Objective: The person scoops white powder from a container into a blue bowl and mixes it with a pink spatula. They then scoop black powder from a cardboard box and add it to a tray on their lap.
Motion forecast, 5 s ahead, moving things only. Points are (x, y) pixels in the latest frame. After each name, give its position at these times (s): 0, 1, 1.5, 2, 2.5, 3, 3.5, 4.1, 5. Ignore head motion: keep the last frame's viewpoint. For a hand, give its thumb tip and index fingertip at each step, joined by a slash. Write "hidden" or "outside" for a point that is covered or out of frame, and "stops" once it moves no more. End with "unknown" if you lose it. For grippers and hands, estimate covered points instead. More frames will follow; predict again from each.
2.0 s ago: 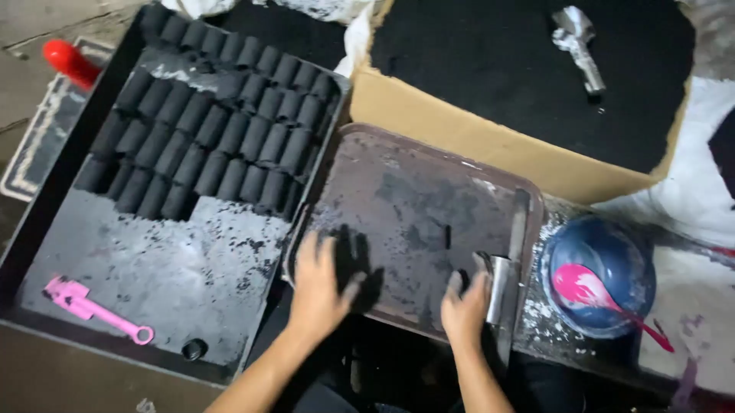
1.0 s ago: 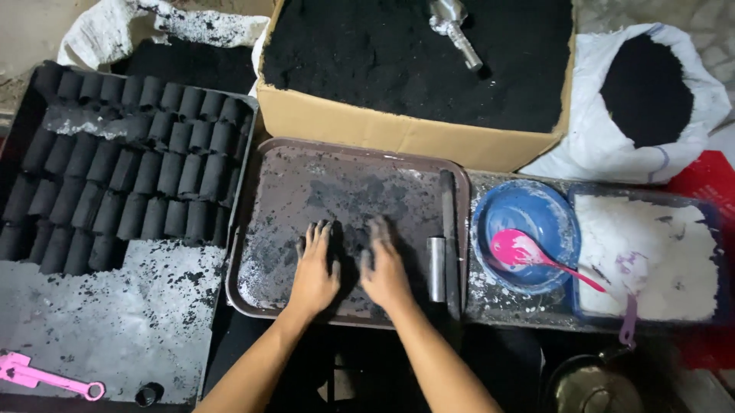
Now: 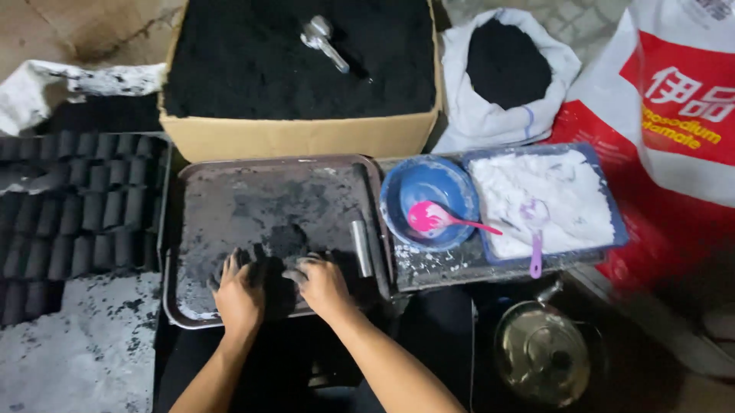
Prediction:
purple plastic scoop: (536, 231) (536, 231) (536, 231) (535, 226) (533, 222) (559, 227) (575, 230) (555, 237) (506, 222)
left hand: (268, 267)/(260, 266) (302, 295)/(302, 282) (353, 276)/(352, 273) (401, 255)/(394, 250) (415, 239)/(408, 238) (420, 237)/(415, 236) (419, 233)/(413, 232) (376, 252)/(380, 252) (373, 259)/(375, 259)
right hand: (292, 273)/(288, 268) (323, 303)/(310, 280) (463, 297)/(456, 286) (555, 262)/(554, 258) (555, 242)/(556, 249) (584, 257)/(594, 254) (599, 258)/(613, 255) (572, 263)/(571, 258) (536, 238)/(530, 226)

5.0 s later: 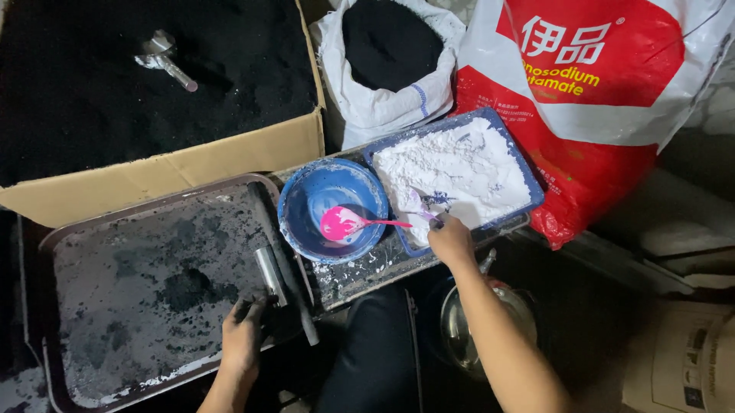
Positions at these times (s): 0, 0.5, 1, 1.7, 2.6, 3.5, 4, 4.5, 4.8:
purple plastic scoop: (423, 209) (437, 201) (444, 203) (433, 196) (345, 206) (331, 210) (332, 208) (328, 221) (330, 214)
left hand: (261, 297)/(267, 294) (260, 298)/(266, 293) (256, 297)/(261, 292) (252, 299)/(256, 295) (227, 306)/(234, 298) (235, 310)/(235, 305) (237, 308)/(238, 306) (240, 313)/(242, 303) (241, 309)/(245, 304)
right hand: (434, 230)/(430, 216) (451, 220)/(448, 225) (456, 220)/(457, 220) (442, 212)/(446, 212) (358, 215)/(364, 216) (361, 239)/(353, 215) (363, 242)/(353, 217) (361, 241)/(348, 220) (365, 241)/(354, 218)

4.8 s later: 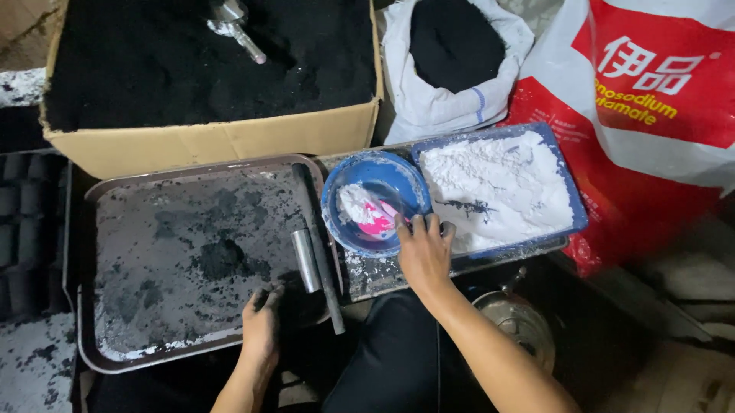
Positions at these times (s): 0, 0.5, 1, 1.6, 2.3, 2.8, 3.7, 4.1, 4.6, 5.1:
purple plastic scoop: (370, 206) (375, 207) (395, 195) (479, 213) stops
steel kettle: (509, 338) (509, 338) (509, 338) (509, 338) (512, 352) (527, 378) (469, 345) (412, 323) (408, 306) (411, 305)
left hand: (278, 289)/(282, 283) (279, 289)/(282, 284) (280, 288)/(283, 282) (281, 297)/(282, 296) (276, 306)/(277, 309) (253, 313)/(258, 308) (212, 320)/(219, 313) (195, 319)/(202, 308) (197, 313)/(205, 305) (199, 313)/(203, 304)
right hand: (408, 240)/(400, 215) (411, 246)/(405, 217) (421, 243)/(426, 218) (515, 259)/(518, 240) (563, 358)/(571, 362) (581, 366)/(569, 379) (528, 277)/(538, 273) (412, 253)/(443, 237) (398, 220)/(428, 233) (392, 210)/(427, 241)

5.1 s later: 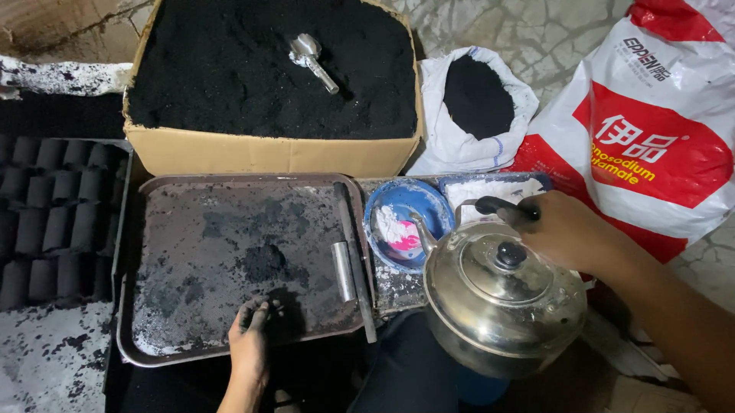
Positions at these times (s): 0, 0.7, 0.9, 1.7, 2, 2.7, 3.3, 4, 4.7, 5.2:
steel kettle: (504, 296) (510, 294) (507, 293) (500, 283) (499, 283) (544, 309) (619, 401) (565, 410) (517, 387) (522, 384)
left hand: (263, 306)/(266, 299) (267, 306)/(269, 302) (267, 305)/(269, 301) (266, 305)/(269, 301) (265, 305)/(267, 300) (270, 313)/(274, 305) (282, 327)/(284, 320) (282, 329)/(286, 325) (285, 324)/(286, 324) (285, 319)/(289, 319)
right hand: (494, 221)/(515, 247) (499, 215)/(525, 235) (510, 222)/(518, 232) (479, 199)/(511, 216) (479, 203)/(512, 215) (559, 245)/(562, 252) (693, 343)/(682, 371) (624, 398)/(622, 404) (565, 394)/(555, 386) (565, 388)/(555, 400)

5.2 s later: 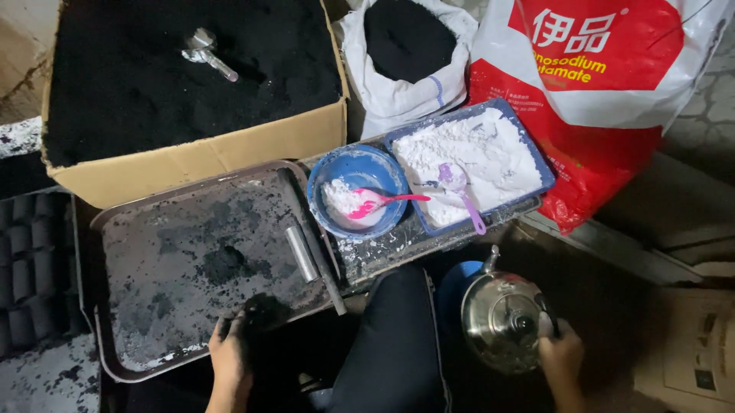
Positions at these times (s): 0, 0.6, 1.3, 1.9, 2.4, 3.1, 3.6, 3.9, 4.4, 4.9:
steel kettle: (506, 321) (497, 305) (490, 298) stops
blue bowl: (357, 192) (357, 192) (357, 192) (356, 194) (349, 200) (256, 273) (229, 300) (232, 300) (218, 290) (176, 317)
pink spoon-shaped spatula: (380, 201) (380, 201) (380, 201) (373, 212) (380, 194) (316, 269) (271, 268) (287, 284) (268, 293) (242, 300)
left hand: (241, 314)/(244, 313) (242, 315)/(243, 314) (254, 262)/(259, 265) (315, 179)/(308, 171) (301, 212)/(295, 197) (190, 339)/(166, 320) (162, 394)/(136, 374) (169, 387)/(152, 368) (168, 368)/(157, 354) (146, 379)/(120, 378)
right hand: (544, 316)/(539, 330) (546, 294)/(542, 305) (441, 235)/(439, 216) (371, 205)/(384, 206) (386, 193)/(381, 186) (292, 308)/(275, 300) (244, 346)/(231, 328) (265, 353)/(252, 335) (248, 357)/(235, 337) (216, 360)/(206, 339)

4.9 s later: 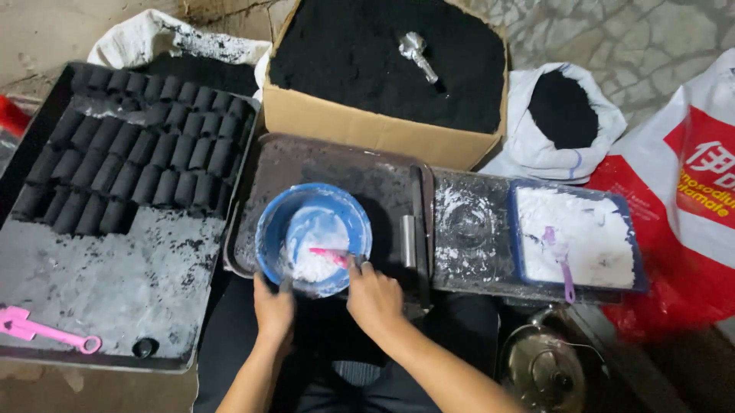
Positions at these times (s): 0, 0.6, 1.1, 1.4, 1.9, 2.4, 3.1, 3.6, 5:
blue bowl: (312, 240) (288, 232) (295, 233) stops
pink spoon-shaped spatula: (336, 256) (321, 249) (330, 235) (309, 243) (306, 241) (290, 244) (278, 246) (297, 199) (298, 257)
left hand: (291, 275)/(263, 264) (268, 270)/(240, 262) (269, 265)/(243, 259) (268, 265)/(244, 258) (268, 260)/(249, 255) (265, 259)/(240, 254) (261, 260)/(248, 253) (264, 261)/(247, 255) (268, 260)/(253, 253)
right hand: (358, 287)/(352, 267) (344, 274)/(340, 254) (352, 256)/(352, 240) (324, 265)/(324, 252) (334, 253)/(323, 245) (313, 257)/(303, 243) (304, 252)/(291, 241) (322, 216)/(313, 202) (324, 263)/(310, 254)

